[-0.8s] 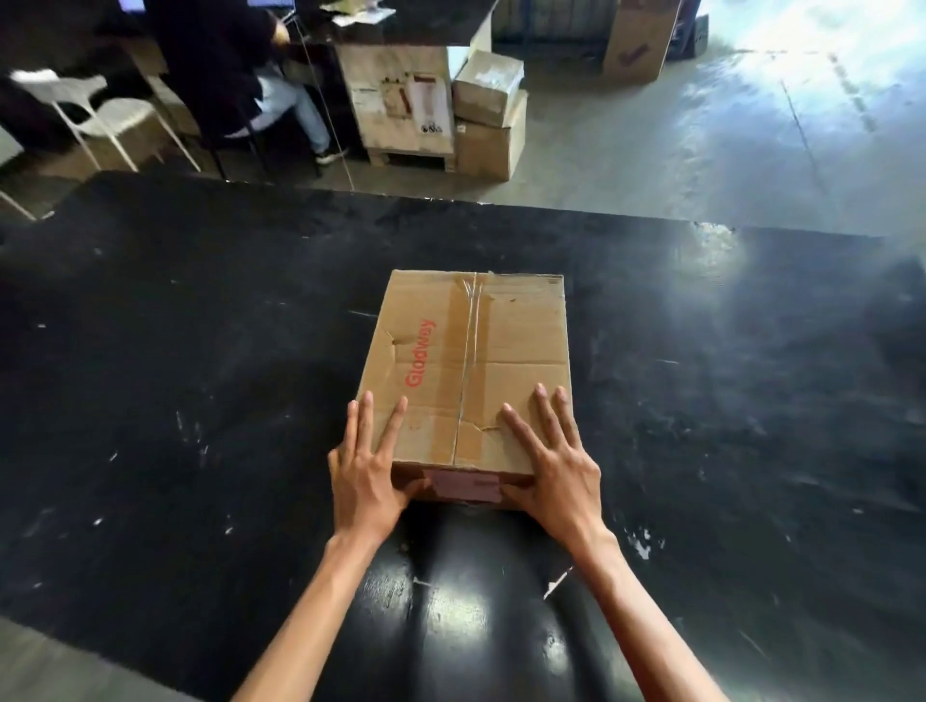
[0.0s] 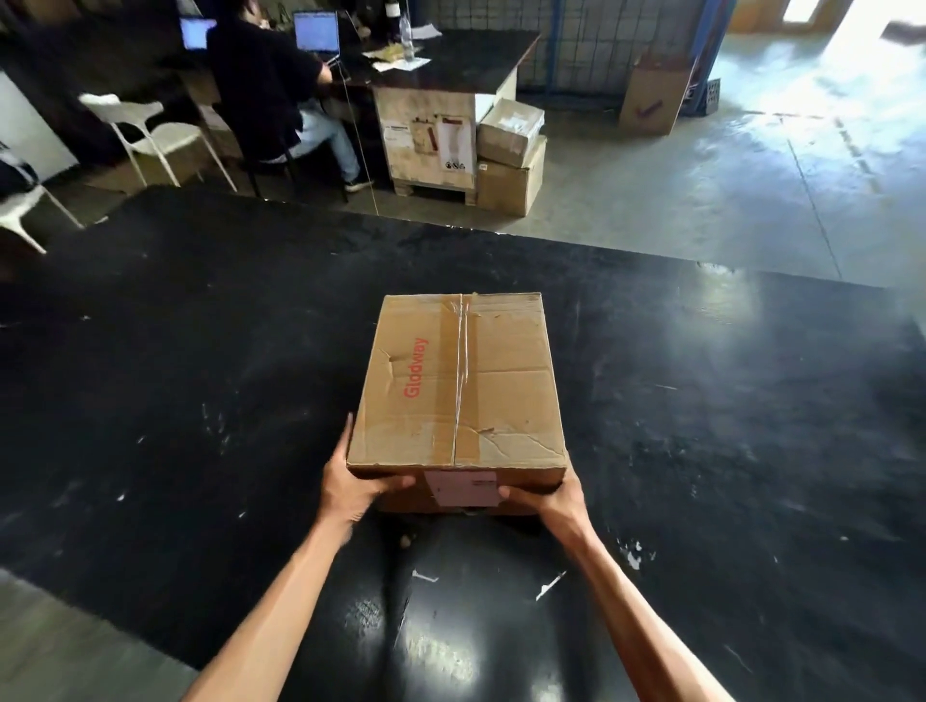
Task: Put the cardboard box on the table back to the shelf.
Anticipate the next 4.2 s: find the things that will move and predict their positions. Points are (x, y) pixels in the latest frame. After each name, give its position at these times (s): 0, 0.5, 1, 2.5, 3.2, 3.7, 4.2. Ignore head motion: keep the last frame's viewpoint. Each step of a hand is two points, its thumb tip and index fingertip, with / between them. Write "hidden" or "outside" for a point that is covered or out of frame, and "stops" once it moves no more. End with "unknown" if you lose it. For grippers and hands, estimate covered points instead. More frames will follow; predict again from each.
taped brown cardboard box with white label: (457, 398) (428, 417) outside hidden hidden hidden hidden
left hand: (418, 488)/(368, 422) (379, 466)/(311, 403) outside unknown
right hand: (497, 498)/(535, 444) (492, 437)/(580, 337) (166, 472)/(367, 226) unknown

